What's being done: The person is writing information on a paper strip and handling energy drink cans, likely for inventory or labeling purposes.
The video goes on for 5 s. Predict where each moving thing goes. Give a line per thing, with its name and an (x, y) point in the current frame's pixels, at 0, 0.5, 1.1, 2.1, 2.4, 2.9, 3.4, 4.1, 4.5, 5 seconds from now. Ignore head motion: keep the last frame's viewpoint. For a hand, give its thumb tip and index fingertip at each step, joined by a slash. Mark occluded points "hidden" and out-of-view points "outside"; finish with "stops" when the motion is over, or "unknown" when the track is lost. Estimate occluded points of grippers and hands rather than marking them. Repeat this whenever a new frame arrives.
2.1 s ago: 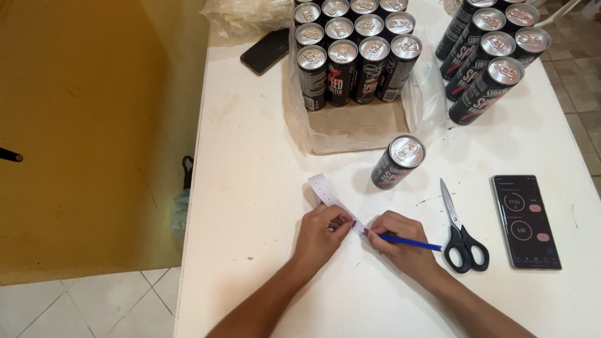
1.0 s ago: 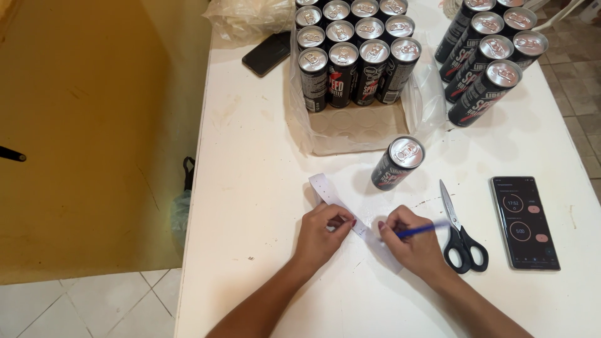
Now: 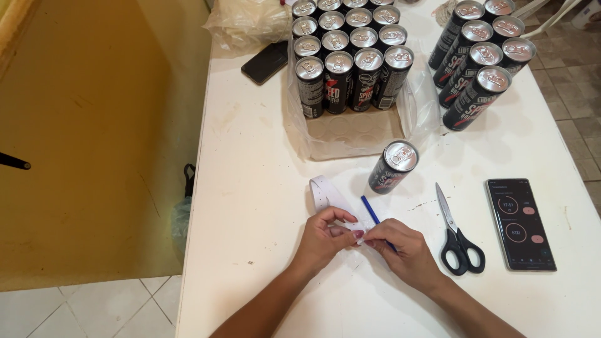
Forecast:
white paper label strip: (338, 202) (337, 202) (345, 207) (417, 296) stops
black energy drink can: (393, 167) (393, 167) (393, 167) (397, 165) (396, 163) (396, 163) (398, 160) (531, 111) (510, 100) (508, 96)
left hand: (361, 233)/(352, 223) (356, 227)/(346, 219) (353, 223)/(346, 215) (382, 194)/(405, 150) (383, 189)/(403, 153) (386, 172)/(401, 156) (408, 175)/(403, 153) (357, 161)/(361, 159) stops
right hand: (370, 241)/(366, 238) (371, 241)/(366, 238) (367, 238)/(363, 231) (403, 184)/(407, 180) (400, 182)/(405, 176) (400, 171)/(424, 170) (399, 192)/(405, 153) (507, 127)/(539, 96) (488, 117)/(518, 88) (488, 112)/(520, 85)

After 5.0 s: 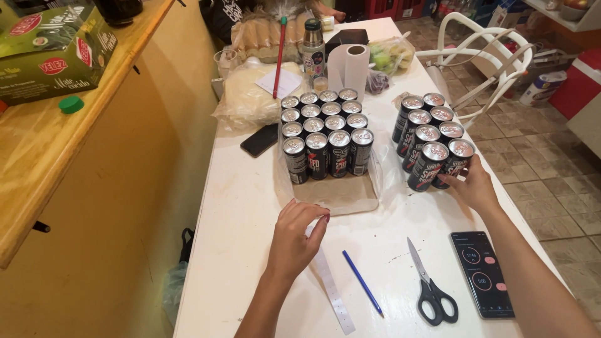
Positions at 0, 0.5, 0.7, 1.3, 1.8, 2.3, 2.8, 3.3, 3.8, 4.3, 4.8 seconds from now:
blue pen: (362, 283) (362, 283) (362, 283) (362, 283) (362, 283) (362, 283) (362, 283) (362, 283) (362, 266) (371, 303) (379, 291)
white paper label strip: (324, 272) (324, 272) (324, 272) (324, 272) (324, 272) (324, 272) (324, 272) (324, 272) (314, 274) (320, 264) (308, 249)
black energy drink can: (360, 152) (360, 152) (361, 152) (370, 151) (362, 226) (358, 224) stops
left hand: (324, 219)/(328, 217) (297, 209)/(299, 203) (286, 209)/(287, 201) (279, 222)/(281, 219) (288, 232)/(291, 230) (284, 230)/(286, 227) (288, 232)/(290, 227) (311, 261)/(311, 246) (326, 278)/(332, 260) (335, 278)/(335, 268) (337, 280)/(334, 271)
right hand: (440, 176)/(462, 155) (402, 172)/(409, 154) (367, 162)/(374, 132) (369, 156)/(372, 132) (391, 214)/(359, 220) (384, 215)/(354, 223) (363, 227)/(349, 202) (355, 293)/(376, 278) (372, 279)/(378, 272) (355, 296)/(362, 299) (356, 284)/(353, 282)

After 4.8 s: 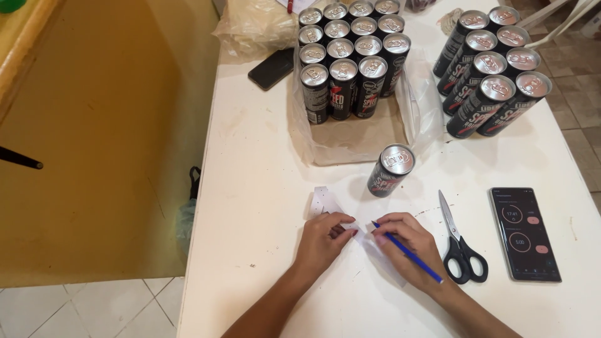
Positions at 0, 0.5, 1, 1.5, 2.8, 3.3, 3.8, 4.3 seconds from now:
right hand: (378, 239)/(375, 236) (368, 246)/(374, 249) (367, 246)/(373, 250) (368, 247)/(373, 250) (371, 246)/(376, 250) stops

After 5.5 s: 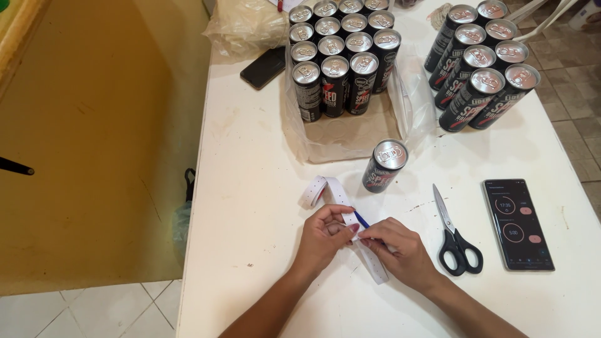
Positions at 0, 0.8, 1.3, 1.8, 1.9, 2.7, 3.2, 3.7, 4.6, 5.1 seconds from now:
left hand: (357, 225)/(353, 212) (355, 225)/(348, 214) (355, 224)/(348, 215) (354, 223)/(346, 213) (355, 223)/(346, 213) (354, 224)/(346, 214) (353, 224)/(346, 214) (353, 221)/(347, 208) (362, 240)/(358, 219) (360, 239)/(359, 222)
right hand: (367, 241)/(361, 236) (368, 241)/(365, 239) (365, 240)/(365, 238) (364, 241)/(364, 233) (363, 242)/(365, 235) (365, 240)/(366, 235) (368, 241)/(366, 239) (370, 236)/(373, 228) stops

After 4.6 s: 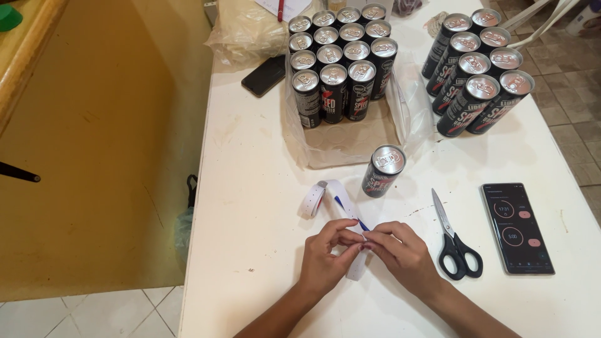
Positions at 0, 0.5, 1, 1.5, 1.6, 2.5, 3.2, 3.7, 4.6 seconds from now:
white paper label strip: (346, 207) (348, 208) (348, 207) (345, 208) (345, 207) (348, 206) (362, 248) stops
left hand: (361, 245)/(356, 224) (360, 244)/(358, 227) (361, 244)/(367, 231) (364, 247)/(366, 237) (366, 253)/(369, 233) (360, 252)/(365, 230) (359, 218)/(365, 183) (369, 194)/(388, 156) (373, 179)/(387, 159)
right hand: (369, 242)/(367, 232) (365, 247)/(369, 235) (382, 232)/(382, 230) (379, 238)/(379, 234) (378, 242)/(374, 238) (368, 244)/(367, 237) (397, 201)/(413, 198) (386, 190)/(407, 182) (378, 185)/(409, 170)

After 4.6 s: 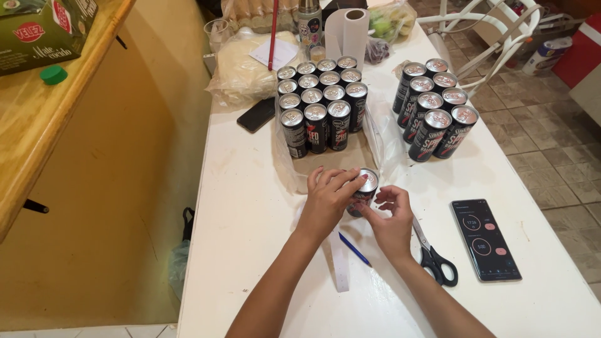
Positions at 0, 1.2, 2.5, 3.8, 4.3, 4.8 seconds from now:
black energy drink can: (362, 192) (412, 193) (461, 73) stops
black energy drink can: (294, 133) (294, 133) (294, 133) (356, 211) (366, 209) (367, 205)
left hand: (353, 199)/(363, 181) (336, 207)/(336, 188) (291, 250)/(299, 241) (341, 220)/(368, 183) (326, 243)/(320, 229) (331, 234)/(331, 211)
right hand: (357, 205)/(383, 190) (392, 214)/(409, 188) (446, 97)/(457, 64) (358, 245)/(350, 189) (361, 235)/(367, 201) (356, 258)/(365, 256)

